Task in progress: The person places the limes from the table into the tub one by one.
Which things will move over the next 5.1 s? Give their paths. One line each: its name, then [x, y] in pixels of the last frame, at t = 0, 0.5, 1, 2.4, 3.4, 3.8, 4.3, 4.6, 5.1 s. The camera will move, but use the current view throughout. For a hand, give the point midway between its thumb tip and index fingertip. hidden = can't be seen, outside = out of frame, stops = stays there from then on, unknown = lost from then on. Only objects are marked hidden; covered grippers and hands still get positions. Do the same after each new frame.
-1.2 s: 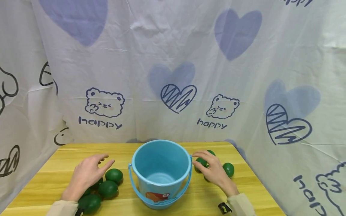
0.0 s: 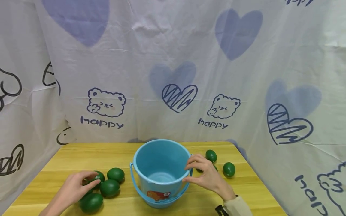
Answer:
green lime: [91, 203] [91, 203] [92, 201] [95, 181] [107, 163] [114, 156] [122, 151] [127, 152] [138, 156]
left hand: [104, 174] [103, 184] [101, 197] [108, 176] [120, 157] [125, 149] [131, 146] [136, 146] [147, 152]

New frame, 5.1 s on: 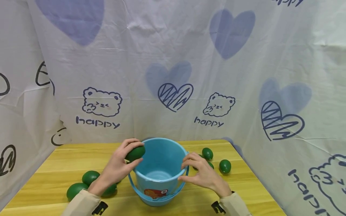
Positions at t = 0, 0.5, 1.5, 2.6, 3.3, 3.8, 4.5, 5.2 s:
green lime: [135, 153] [141, 155] [145, 158] [150, 176] stops
left hand: [144, 150] [149, 152] [152, 154] [145, 151] [135, 153] [127, 155] [111, 165] [94, 169]

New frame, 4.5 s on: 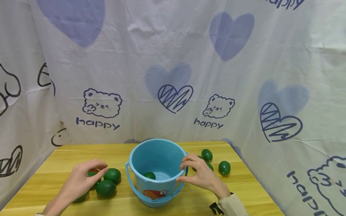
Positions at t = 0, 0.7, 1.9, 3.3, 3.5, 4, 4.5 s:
green lime: [81, 196] [81, 196] [81, 196] [74, 194] [73, 191] [74, 183] [80, 172]
left hand: [111, 166] [94, 169] [84, 180] [80, 191] [80, 189] [86, 179] [94, 168]

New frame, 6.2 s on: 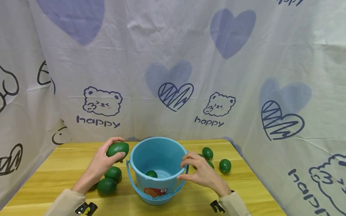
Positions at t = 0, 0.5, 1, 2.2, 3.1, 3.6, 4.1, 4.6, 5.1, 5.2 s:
green lime: [118, 150] [134, 150] [139, 152] [143, 157] [158, 174] stops
left hand: [126, 145] [142, 146] [145, 149] [148, 155] [142, 151] [139, 151] [129, 153] [121, 156] [109, 161] [107, 162]

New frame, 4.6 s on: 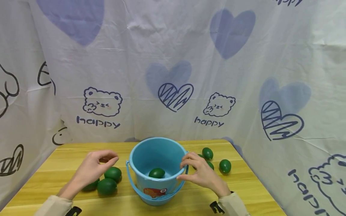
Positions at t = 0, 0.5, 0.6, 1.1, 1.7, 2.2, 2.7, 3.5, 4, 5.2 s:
green lime: [90, 185] [90, 185] [90, 185] [90, 185] [90, 185] [89, 181] [88, 180] [95, 165] [111, 154] [147, 142]
left hand: [121, 156] [109, 161] [107, 162] [96, 168] [92, 173] [95, 175] [96, 176] [103, 164] [120, 151] [152, 141]

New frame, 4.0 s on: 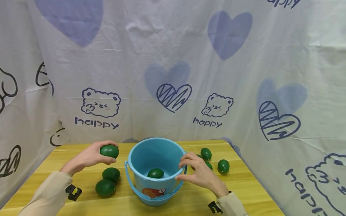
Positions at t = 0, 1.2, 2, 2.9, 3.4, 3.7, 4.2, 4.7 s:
green lime: [109, 152] [145, 140] [148, 161] hidden hidden hidden hidden hidden
left hand: [119, 151] [150, 142] [152, 146] [146, 143] [138, 142] [131, 143] [124, 147] [116, 153]

